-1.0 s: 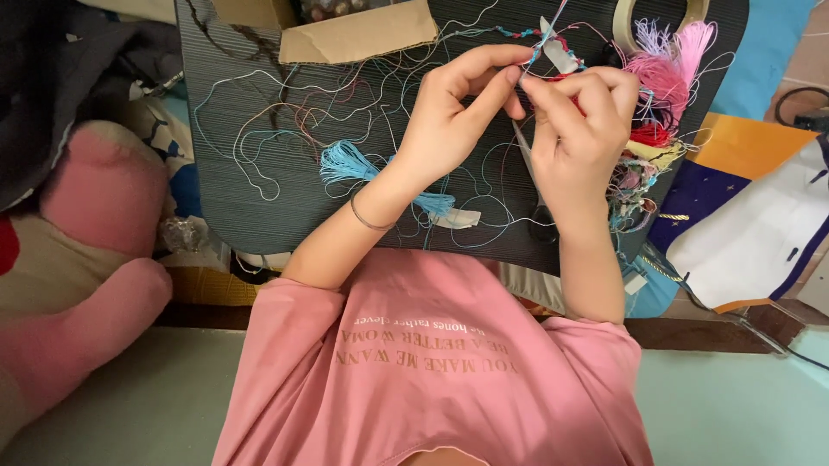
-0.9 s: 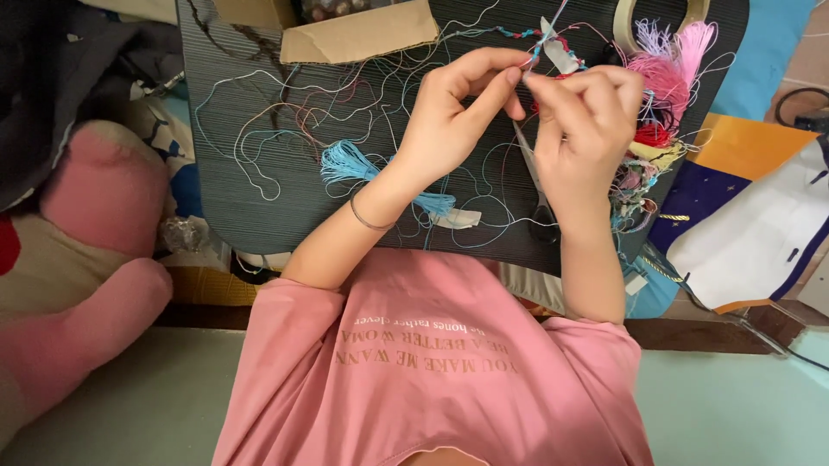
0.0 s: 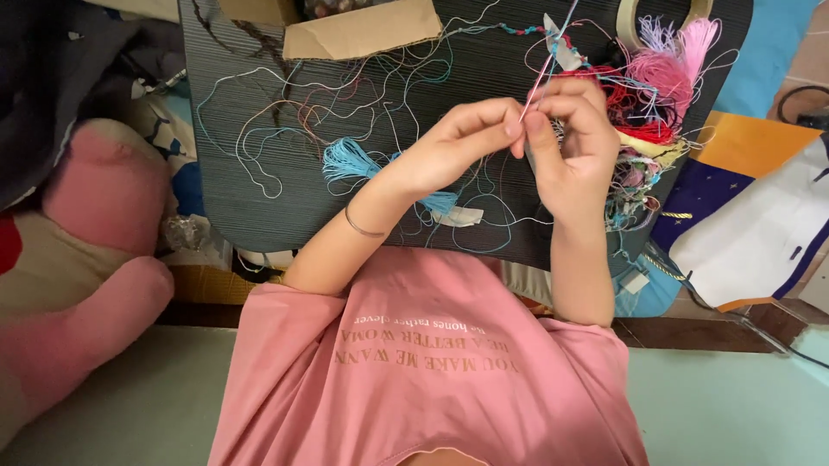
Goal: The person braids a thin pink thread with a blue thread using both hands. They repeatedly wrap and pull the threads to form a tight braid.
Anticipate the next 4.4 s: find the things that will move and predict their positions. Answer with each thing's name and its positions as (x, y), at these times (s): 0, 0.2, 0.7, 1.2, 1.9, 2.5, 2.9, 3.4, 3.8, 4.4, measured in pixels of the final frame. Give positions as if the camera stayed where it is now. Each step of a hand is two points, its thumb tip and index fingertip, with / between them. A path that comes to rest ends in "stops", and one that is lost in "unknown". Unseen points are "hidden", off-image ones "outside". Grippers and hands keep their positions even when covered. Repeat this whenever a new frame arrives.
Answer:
pink and blue thread braid: (540, 78) (540, 82) (533, 84) (539, 76) (555, 76) (572, 80) (572, 84) (532, 91) (537, 86) (536, 78)
left hand: (520, 126)/(516, 155) (512, 144)/(515, 163) (493, 135)/(491, 136) (506, 139)/(497, 141) (505, 138)/(503, 133) (506, 142)/(505, 138) (506, 148)/(509, 141) (489, 157)/(483, 160) (486, 152)/(480, 163) (473, 139)/(468, 156)
right hand: (533, 110)/(531, 116) (533, 120)/(529, 128) (524, 144)/(511, 145) (566, 61)/(547, 55) (556, 74)/(555, 69) (565, 85)/(557, 91) (567, 89)/(559, 88) (520, 151)/(501, 144) (500, 151)/(499, 153) (489, 146)/(483, 137)

